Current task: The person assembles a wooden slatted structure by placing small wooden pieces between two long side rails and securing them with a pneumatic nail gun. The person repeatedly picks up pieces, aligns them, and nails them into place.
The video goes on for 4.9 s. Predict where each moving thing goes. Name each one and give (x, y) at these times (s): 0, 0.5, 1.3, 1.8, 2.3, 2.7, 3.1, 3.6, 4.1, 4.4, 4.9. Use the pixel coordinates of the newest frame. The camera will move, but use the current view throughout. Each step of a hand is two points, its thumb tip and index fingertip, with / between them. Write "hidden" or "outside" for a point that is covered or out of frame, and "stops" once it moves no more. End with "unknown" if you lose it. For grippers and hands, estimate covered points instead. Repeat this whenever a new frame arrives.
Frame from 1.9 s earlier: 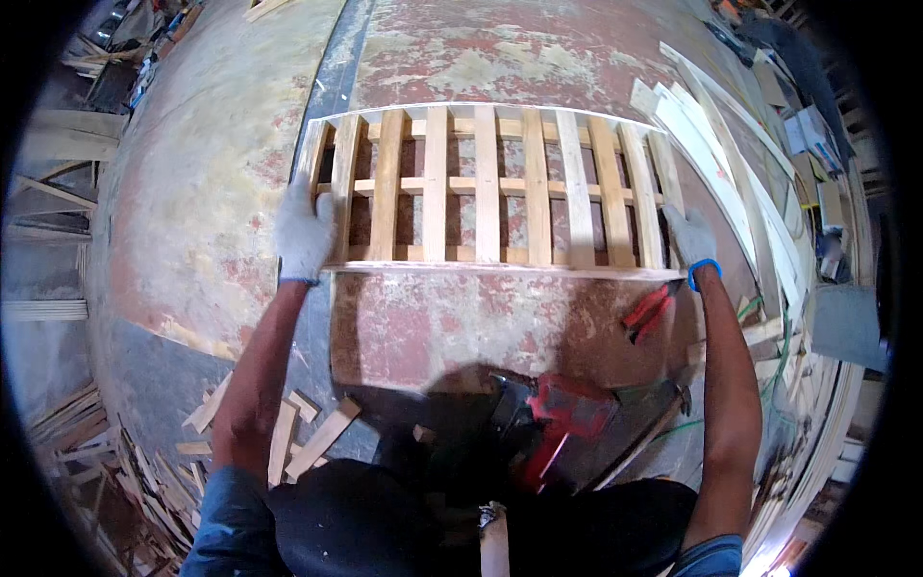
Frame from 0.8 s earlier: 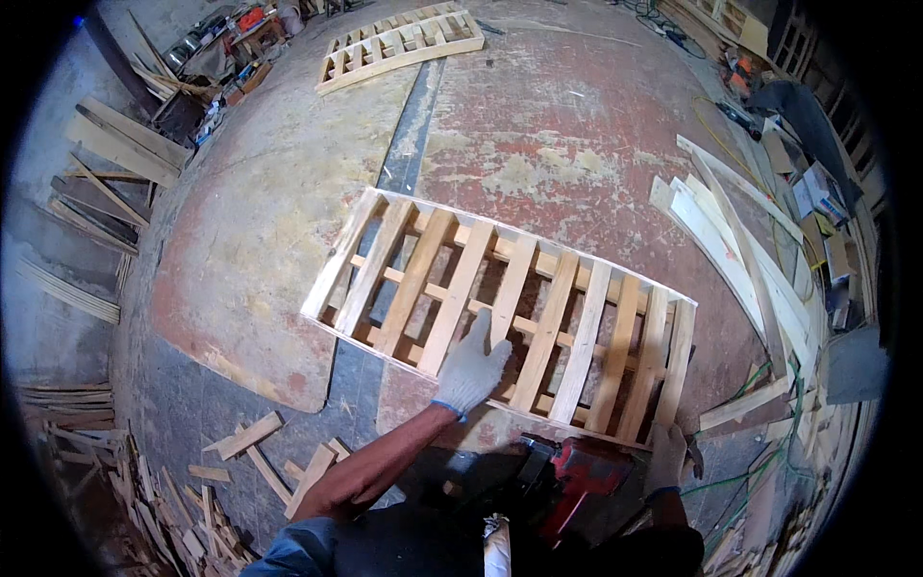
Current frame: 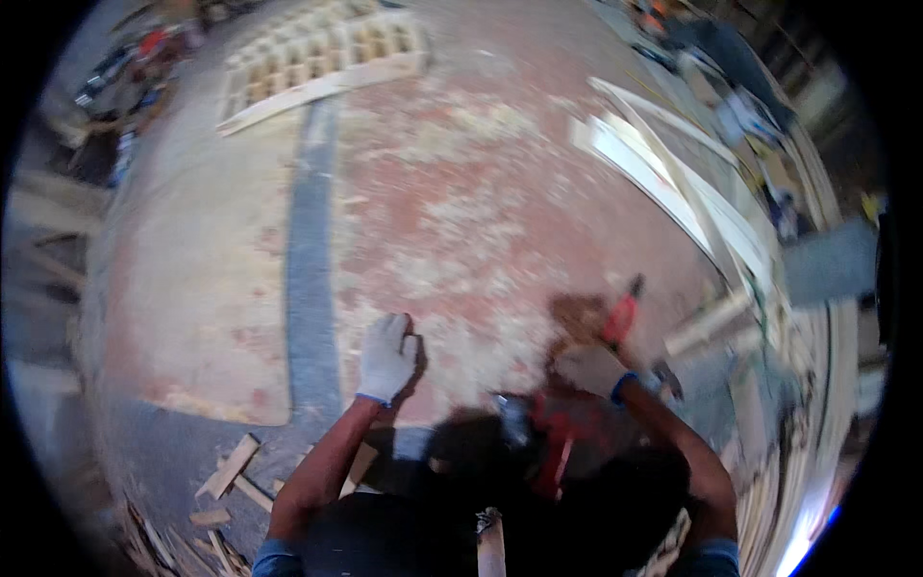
long wooden rail with end block: (689, 195) (689, 195) (638, 187) (467, 236) (466, 251) (452, 244) (399, 326) (367, 397) stops
red pneumatic nail gun: (555, 430) (555, 430) (555, 430) (555, 430) (555, 430) (557, 426) (631, 396) (619, 347) (608, 345) (607, 343) (597, 327)
short wooden slat: hidden hidden hidden hidden hidden hidden hidden (294, 497) (294, 497) (298, 499) (238, 409)
left hand: (412, 340)/(404, 321) (468, 373)/(466, 345) (467, 379)/(464, 350) (451, 371)/(449, 358) (492, 394)/(483, 365) (486, 404)/(484, 365) (296, 474)/(305, 460) (232, 522)/(231, 517) (268, 463)/(263, 449) (312, 489)/(305, 483) (207, 359)/(230, 346)
right hand: (560, 372)/(564, 371) (694, 354)/(687, 358) (659, 301)/(643, 302) (467, 410)/(459, 413) (570, 449)/(568, 450) (556, 431)/(551, 435) (631, 391)/(628, 403) (625, 351)/(630, 358) (611, 351)/(624, 359) (611, 357)/(616, 351) (604, 338)/(599, 315)

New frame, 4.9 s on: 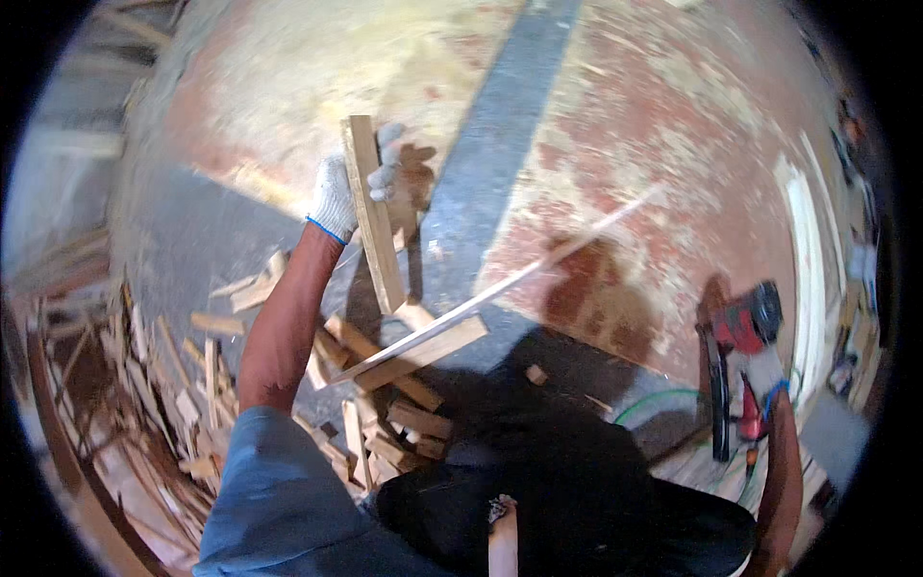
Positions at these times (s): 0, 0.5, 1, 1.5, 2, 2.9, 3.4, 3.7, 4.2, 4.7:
red pneumatic nail gun: (741, 343) (748, 333) (752, 354) (743, 348) (713, 292) (710, 283) (706, 281) (704, 281) stops
short wooden slat: (372, 213) (625, 178) (628, 172) (609, 129) (614, 127) (618, 132) (615, 133) (617, 134) (610, 132) (595, 119)
left hand: (354, 135)/(395, 133) (672, 215)/(669, 183) (597, 158)/(600, 175) (599, 115)/(599, 113) (606, 116)/(605, 114) (611, 121)/(610, 124) (609, 121)/(608, 122) (612, 123)/(610, 121) (601, 112)/(593, 115) (581, 97)/(577, 101)
right hand: (735, 355)/(740, 332) (726, 353)/(730, 348) (731, 373)/(728, 383) (732, 357)/(723, 359) (695, 309)/(682, 317) (690, 296)/(679, 298) (687, 293)/(672, 292) (686, 291)/(669, 290) (680, 296)/(665, 306) (680, 297)/(662, 293)

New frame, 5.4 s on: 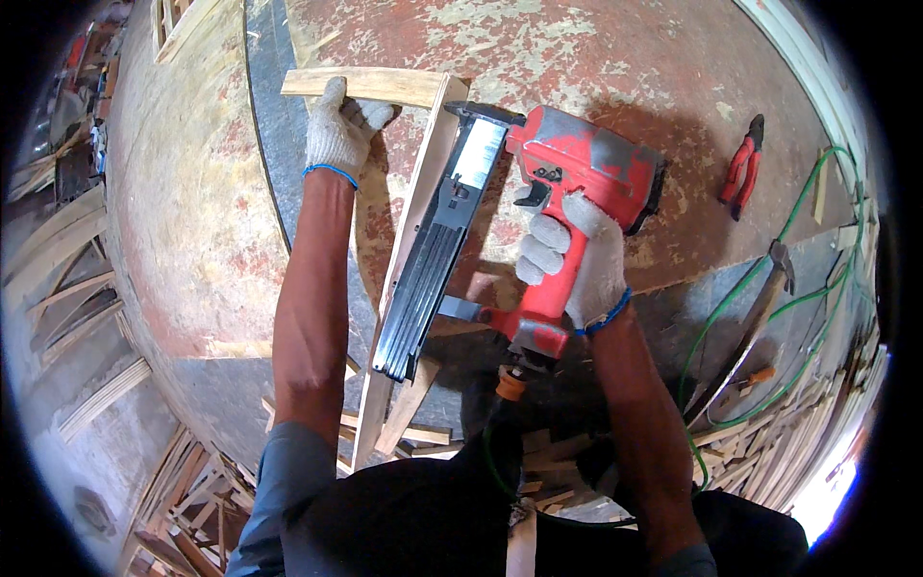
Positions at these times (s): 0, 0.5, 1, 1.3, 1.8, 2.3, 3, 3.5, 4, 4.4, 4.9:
red pneumatic nail gun: (548, 195) (610, 238) (629, 213) (622, 228) (632, 229) (630, 223) (616, 231) (603, 244) (564, 252) (557, 246) (551, 243)
short wooden slat: hidden hidden (417, 483) (417, 483) (413, 476) (299, 491) (241, 288) (330, 168) (348, 153) stops
left hand: (339, 79)/(349, 80) (345, 102)/(370, 105) (248, 420)/(256, 420) (344, 453)/(345, 453) (428, 478)/(418, 478) (277, 486)/(276, 461) (209, 270)/(245, 224) (354, 188)/(366, 136) (375, 176)/(384, 128) (368, 162)/(384, 121) (367, 166)/(384, 125)
right hand: (575, 194)/(556, 211) (632, 232)/(618, 244) (644, 215)/(626, 222) (644, 214)/(625, 233) (640, 217)/(620, 234) (639, 208)/(615, 223) (624, 234)/(615, 235) (616, 254)/(614, 269) (578, 268)/(584, 282) (569, 263)/(579, 278) (567, 258)/(575, 278)

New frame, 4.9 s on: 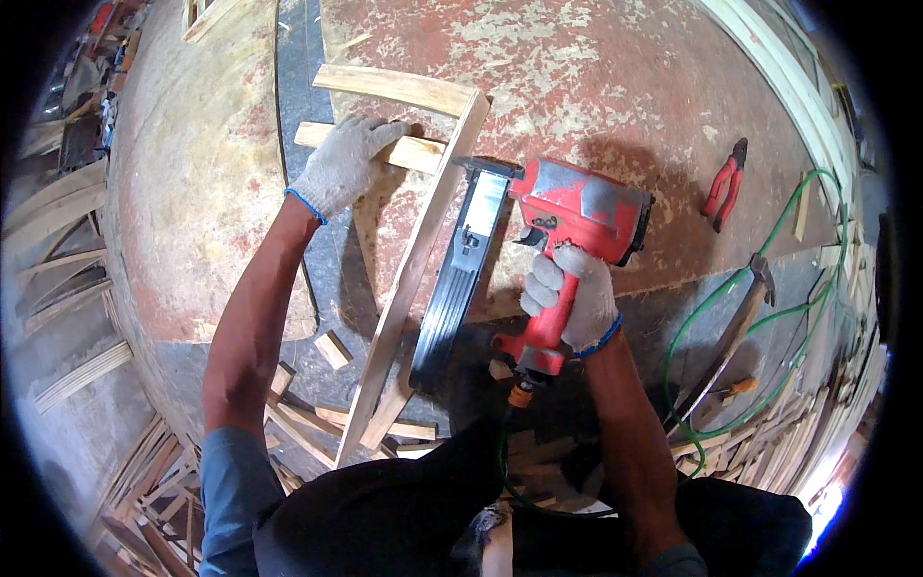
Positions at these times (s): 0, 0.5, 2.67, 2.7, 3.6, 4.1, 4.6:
red pneumatic nail gun: (548, 238) (545, 242) (577, 248) (576, 248) (602, 228) (603, 234) (578, 249)
short wooden slat: (371, 146) (372, 143) (372, 69) stops
short wooden slat: hidden hidden hidden hidden hidden (329, 494) (264, 186)
left hand: (383, 160)/(402, 125) (396, 165)/(405, 123) (366, 160)/(361, 145) (349, 174)/(345, 159) (380, 514)/(374, 511) (337, 496)/(331, 496) (256, 213)/(245, 200)
right hand: (561, 252)/(568, 271) (554, 253)/(565, 276) (588, 254)/(577, 261) (590, 254)/(579, 263) (622, 216)/(601, 239) (617, 230)/(589, 234) (587, 250)/(579, 257)

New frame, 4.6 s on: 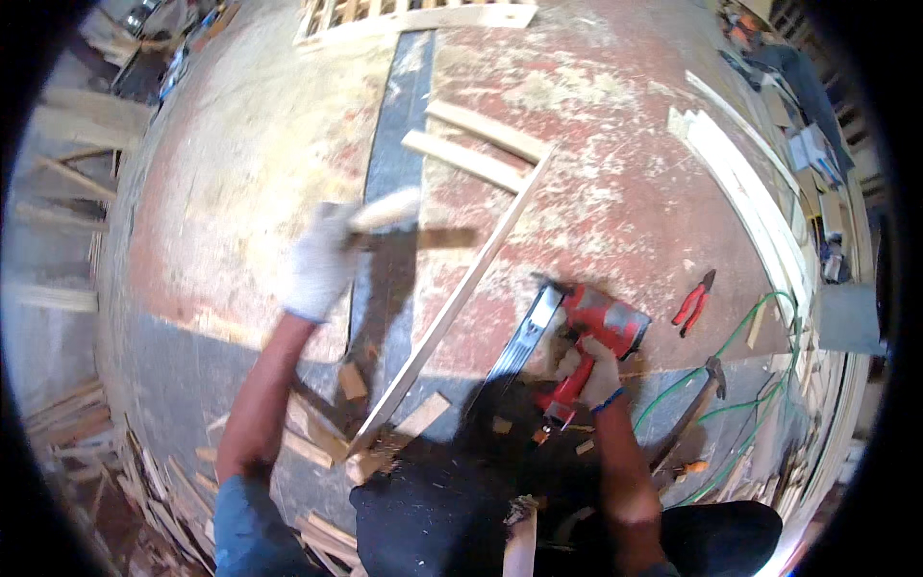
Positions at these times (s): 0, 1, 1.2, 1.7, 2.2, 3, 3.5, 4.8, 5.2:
red pneumatic nail gun: (580, 336) (589, 314) (586, 301) (567, 297) (566, 292) (563, 295) (562, 297) stops
short wooden slat: (375, 213) (402, 185) (416, 192) (427, 198) stops
left hand: (358, 232)/(353, 217) (418, 178)/(428, 179) (426, 184)/(435, 187) (437, 192)/(447, 195) (437, 192)/(445, 195) (440, 191)/(448, 192) (435, 183)/(442, 189) stops
right hand: (587, 338)/(580, 343) (596, 327)/(590, 334) (597, 311)/(593, 324) (569, 308)/(576, 322) (570, 300)/(575, 314) (565, 301)/(572, 319) (564, 301)/(566, 316) (562, 303)/(543, 300) (562, 302)/(546, 303)

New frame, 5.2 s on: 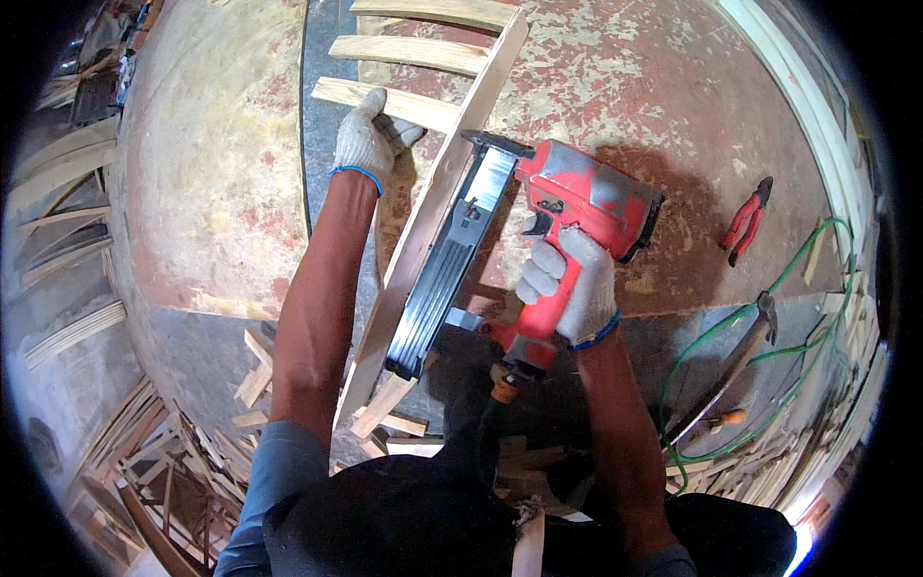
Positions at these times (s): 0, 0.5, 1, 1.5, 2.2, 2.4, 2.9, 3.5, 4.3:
long wooden rail with end block: (425, 221) (425, 221) (425, 221) (424, 222) (429, 219) (445, 196) (443, 215) stops
red pneumatic nail gun: (555, 226) (562, 228) (588, 229) (596, 222) (597, 222) (601, 210) (626, 172) (626, 155) (627, 159)
short pale wooden slat: hidden hidden hidden hidden hidden hidden hidden (431, 499) (403, 479)
left hand: (378, 88)/(391, 92) (377, 91)/(397, 93) (417, 107)/(424, 105) (442, 204)/(433, 176) (444, 191)/(441, 182) (453, 180)/(443, 177) (398, 458)/(386, 445) (466, 489)/(458, 493) (402, 480)/(395, 476)
right hand: (561, 227)/(538, 230) (575, 230)/(575, 261) (601, 234)/(592, 246) (616, 217)/(605, 226) (614, 220)/(605, 227) (613, 207)/(606, 213) (633, 189)/(634, 185) (634, 178)/(636, 177) (632, 179)/(634, 178)

